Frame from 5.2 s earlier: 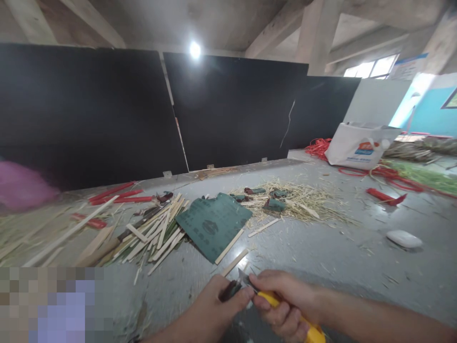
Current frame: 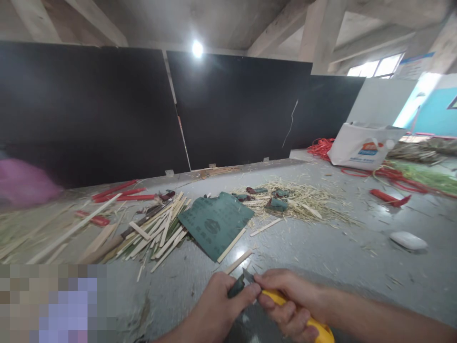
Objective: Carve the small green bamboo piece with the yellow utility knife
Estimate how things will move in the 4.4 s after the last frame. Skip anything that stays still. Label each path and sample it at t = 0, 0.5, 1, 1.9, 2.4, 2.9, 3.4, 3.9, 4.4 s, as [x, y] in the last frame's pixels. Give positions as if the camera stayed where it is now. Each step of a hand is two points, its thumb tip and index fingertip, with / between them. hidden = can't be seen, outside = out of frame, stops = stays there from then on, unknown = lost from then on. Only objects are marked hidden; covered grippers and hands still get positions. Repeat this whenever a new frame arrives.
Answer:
yellow utility knife: [283, 303] [282, 281] [281, 307] [283, 307] [282, 289] [284, 308] [280, 314] [282, 301] [280, 316]
right hand: [253, 280]/[269, 305] [258, 249]/[266, 272] [249, 280]/[263, 311] [249, 277]/[262, 308] [255, 256]/[263, 284] [250, 282]/[268, 313] [249, 280]/[261, 309] [255, 260]/[264, 291] [252, 287]/[264, 321]

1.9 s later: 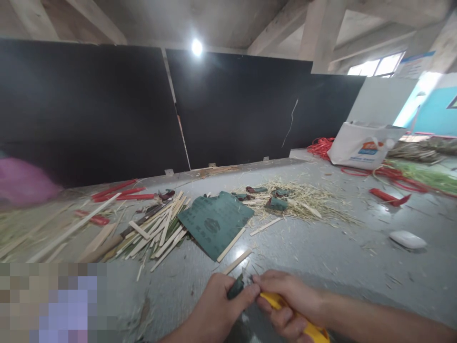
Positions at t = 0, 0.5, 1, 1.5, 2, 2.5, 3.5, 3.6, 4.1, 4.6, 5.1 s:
yellow utility knife: [282, 306] [282, 288] [284, 307] [279, 312] [282, 299] [280, 314] [279, 277] [280, 285] [280, 316] [281, 289] [281, 310]
left hand: [254, 283]/[238, 305] [255, 283]/[237, 304] [257, 291]/[241, 308] [256, 291]/[242, 308] [260, 298]/[245, 310] unknown
right hand: [249, 275]/[262, 307] [254, 255]/[263, 283] [250, 281]/[267, 311] [249, 279]/[261, 308] [255, 259]/[264, 290] [252, 286]/[263, 320] [260, 241]/[265, 268] [259, 250]/[264, 276] [249, 283]/[261, 318] [260, 246]/[263, 274] [253, 275]/[261, 308]

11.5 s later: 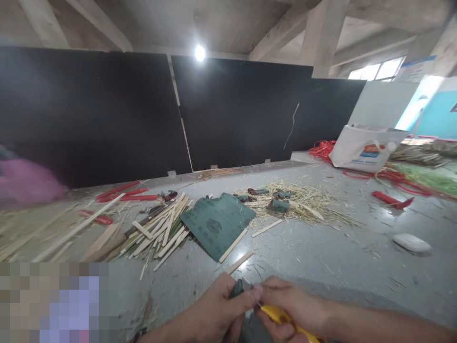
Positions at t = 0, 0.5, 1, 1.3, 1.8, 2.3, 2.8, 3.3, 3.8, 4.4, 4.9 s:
yellow utility knife: [283, 317] [281, 282] [279, 295] [280, 295] [283, 297] [284, 316] [281, 317] [280, 306] [286, 317] [278, 301] [279, 290]
small green bamboo piece: [237, 290] [236, 290] [245, 305] [245, 305] [239, 287] [240, 296] [240, 295] [238, 286] [239, 295] [240, 295] [241, 299]
left hand: [261, 287]/[234, 338] [262, 288]/[253, 323] [269, 324]/[261, 320] [264, 322]/[251, 319] [263, 288]/[243, 316] [267, 309]/[245, 323] [266, 290]/[258, 319] [259, 285]/[234, 325] [267, 309]/[246, 324] [267, 291]/[249, 317] [271, 306]/[255, 332]
right hand: [250, 283]/[259, 316] [261, 245]/[263, 271] [251, 278]/[255, 281] [251, 278]/[255, 279] [259, 264]/[264, 297] [256, 288]/[273, 326] [259, 275]/[260, 306] [255, 272]/[264, 305] [256, 286]/[271, 325] [261, 260]/[262, 289] [254, 282]/[252, 276]

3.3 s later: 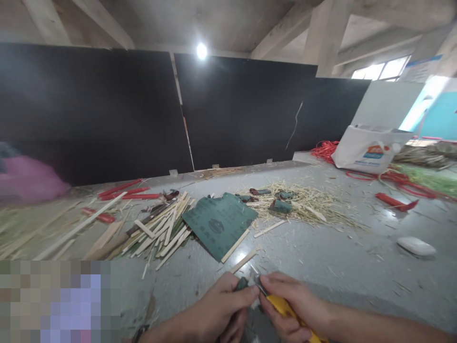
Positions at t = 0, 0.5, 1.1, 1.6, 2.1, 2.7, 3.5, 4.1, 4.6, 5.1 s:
yellow utility knife: [283, 307] [289, 319] [281, 302] [282, 291] [282, 292] [285, 298] [284, 314] [283, 295] [284, 291] [285, 287]
small green bamboo piece: [241, 286] [241, 295] [243, 295] [244, 300] [245, 299] [240, 281] [241, 292] [244, 301] [245, 297] [245, 292]
left hand: [262, 285]/[236, 325] [271, 310]/[249, 324] [270, 291]/[251, 317] [274, 307]/[258, 332] [271, 315]/[255, 322] [259, 282]/[238, 313] [267, 292]/[250, 310] [266, 306]/[258, 317] [275, 307]/[267, 310] [268, 294]/[247, 329]
right hand: [257, 272]/[266, 306] [259, 287]/[274, 326] [264, 261]/[264, 290] [257, 282]/[254, 277] [254, 281]/[257, 280] [266, 261]/[263, 292] [257, 277]/[265, 318] [255, 277]/[257, 281] [255, 279]/[254, 281] [257, 277]/[257, 277]

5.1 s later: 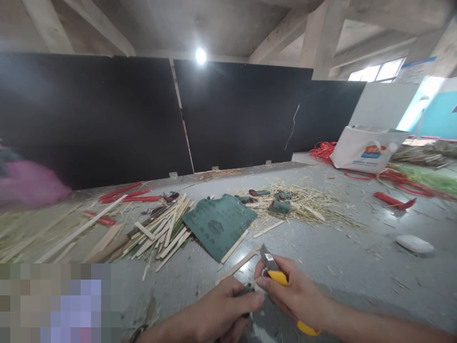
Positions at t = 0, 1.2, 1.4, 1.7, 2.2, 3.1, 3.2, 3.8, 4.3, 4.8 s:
yellow utility knife: [284, 287] [287, 318] [285, 319] [288, 282] [285, 294] [283, 298] stops
small green bamboo piece: [244, 293] [243, 294] [242, 294] [243, 293] [230, 287] [216, 290] [216, 289] [233, 292] [239, 302] [242, 289]
right hand: [255, 277]/[257, 278] [258, 282]/[273, 327] [261, 281]/[268, 322] [266, 247]/[270, 273] [262, 260]/[264, 289] [260, 262]/[263, 295] [260, 263]/[263, 295] [260, 262]/[261, 295] [260, 263]/[260, 294] [261, 263]/[267, 302]

